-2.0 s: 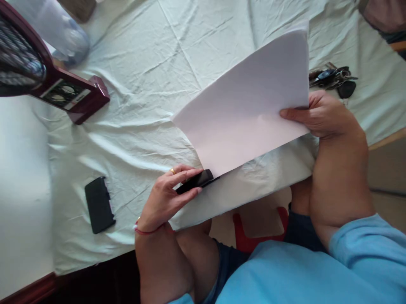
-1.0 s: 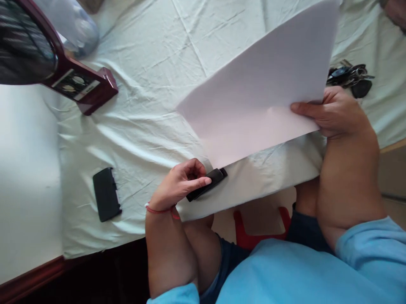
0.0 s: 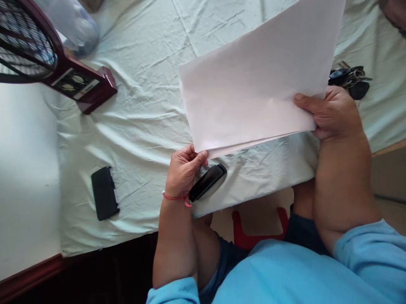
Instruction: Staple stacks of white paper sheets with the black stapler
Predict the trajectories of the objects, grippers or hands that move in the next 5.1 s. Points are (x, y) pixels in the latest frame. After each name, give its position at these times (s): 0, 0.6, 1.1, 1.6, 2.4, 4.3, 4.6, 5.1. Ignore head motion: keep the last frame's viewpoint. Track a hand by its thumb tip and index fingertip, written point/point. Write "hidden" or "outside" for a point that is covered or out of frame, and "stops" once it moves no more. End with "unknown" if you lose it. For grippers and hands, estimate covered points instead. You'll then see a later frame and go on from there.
stack of white paper sheets: (260, 86) (259, 84) (258, 76) (256, 76) (250, 74) (239, 91) (239, 113) (240, 98)
left hand: (215, 147)/(203, 157) (201, 142)/(194, 146) (204, 140)/(197, 150) (197, 137)/(192, 147) (184, 133)/(188, 150) (173, 135)/(170, 138) (186, 138)/(176, 137) (186, 135)/(186, 136)
right hand: (284, 100)/(294, 93) (285, 99)/(293, 94) (285, 98)/(293, 91) (284, 99)/(291, 91) (287, 104)/(290, 91) (283, 119)/(293, 99) (274, 124)/(287, 107) (272, 117)/(280, 104)

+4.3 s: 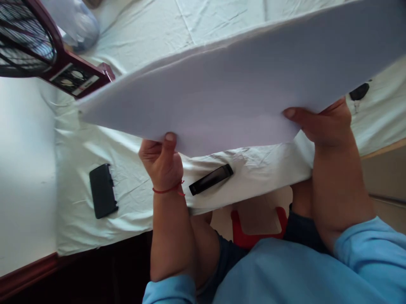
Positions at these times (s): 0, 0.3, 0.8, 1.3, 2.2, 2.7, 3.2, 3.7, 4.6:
stack of white paper sheets: (241, 89) (240, 111) (241, 96) (247, 76) (261, 104) (265, 102) (262, 105) (257, 108) (261, 79)
black stapler: (211, 179) (211, 179) (211, 179) (211, 179) (217, 179) (204, 174) (198, 173) (201, 174) (206, 184)
left hand: (174, 132)/(171, 136) (187, 135)/(176, 135) (187, 132)/(186, 134) unknown
right hand: (284, 117)/(294, 98) (275, 123)/(288, 106) (273, 116)/(281, 103) (286, 104)/(292, 89) (282, 113)/(288, 111) (286, 113)/(295, 111) (286, 112)/(294, 112) (280, 114)/(286, 111) (287, 102)/(295, 92)

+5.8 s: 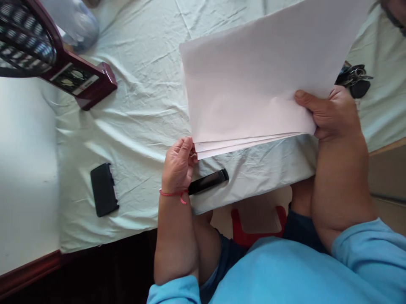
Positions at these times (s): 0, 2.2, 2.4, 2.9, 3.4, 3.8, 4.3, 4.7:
stack of white paper sheets: (263, 78) (257, 77) (252, 70) (232, 91) (237, 96) (246, 110) (248, 91) (249, 85)
left hand: (197, 135)/(193, 149) (186, 132)/(187, 149) (186, 133)/(180, 139) (165, 130)/(172, 130) (183, 132)/(183, 133) (200, 140)/(192, 143) (198, 136)/(198, 135) (192, 136)/(196, 131)
right hand: (291, 98)/(295, 89) (289, 100)/(294, 90) (288, 110)/(296, 86) (279, 116)/(292, 94) (279, 117)/(289, 98) (272, 121)/(288, 102) unknown

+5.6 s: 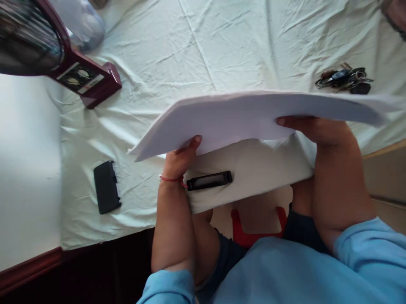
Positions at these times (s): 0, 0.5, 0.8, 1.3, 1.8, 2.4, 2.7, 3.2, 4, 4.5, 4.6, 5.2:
stack of white paper sheets: (244, 117) (254, 81) (254, 81) (265, 76) (262, 84) (258, 96) (255, 98) (252, 102) (261, 85) (260, 80) (258, 79) (262, 84)
black stapler: (209, 180) (209, 180) (209, 180) (212, 180) (195, 166) (190, 164) (190, 165) (191, 163) (197, 171) stops
left hand: (199, 135)/(192, 129) (195, 126)/(200, 138) (196, 128)/(198, 149) (215, 188)/(216, 176) (198, 172)/(197, 161) (195, 165)/(195, 157) (192, 161)/(191, 158) (193, 162)/(191, 161) (198, 149)/(193, 164) (205, 147)/(193, 149) (203, 146)/(191, 151) (205, 138)/(191, 156)

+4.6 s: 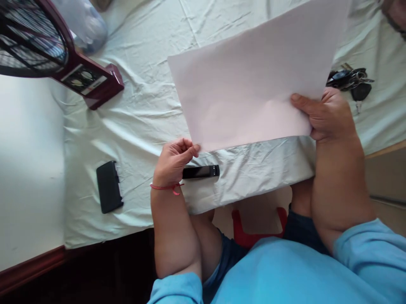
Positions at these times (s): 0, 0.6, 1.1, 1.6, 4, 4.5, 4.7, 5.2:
stack of white paper sheets: (259, 80) (262, 85) (262, 83) (259, 81) hidden (241, 104) (238, 100) (245, 101)
left hand: (204, 146)/(192, 151) (206, 138)/(192, 156) (203, 133)/(188, 149) (202, 134)/(190, 149) unknown

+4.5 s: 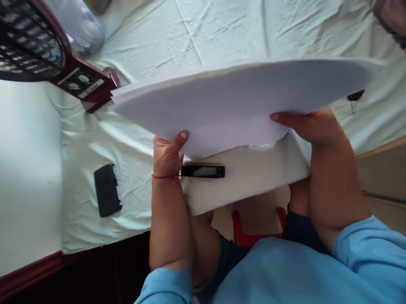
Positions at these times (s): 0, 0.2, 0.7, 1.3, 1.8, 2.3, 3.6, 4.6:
stack of white paper sheets: (238, 106) (234, 101) (242, 102) (244, 89) (239, 98) (242, 81) (246, 67) (249, 68)
left hand: (188, 131)/(180, 122) (185, 135)/(177, 127) (196, 134)/(186, 134) (190, 127)/(191, 126) (195, 134)/(184, 121) (186, 124)/(190, 128) (211, 138)/(199, 158) (204, 133)/(194, 157)
right hand: (268, 121)/(281, 105) (271, 117)/(284, 104) (267, 122)/(273, 108) (274, 113)/(278, 99) (266, 125)/(278, 108) unknown

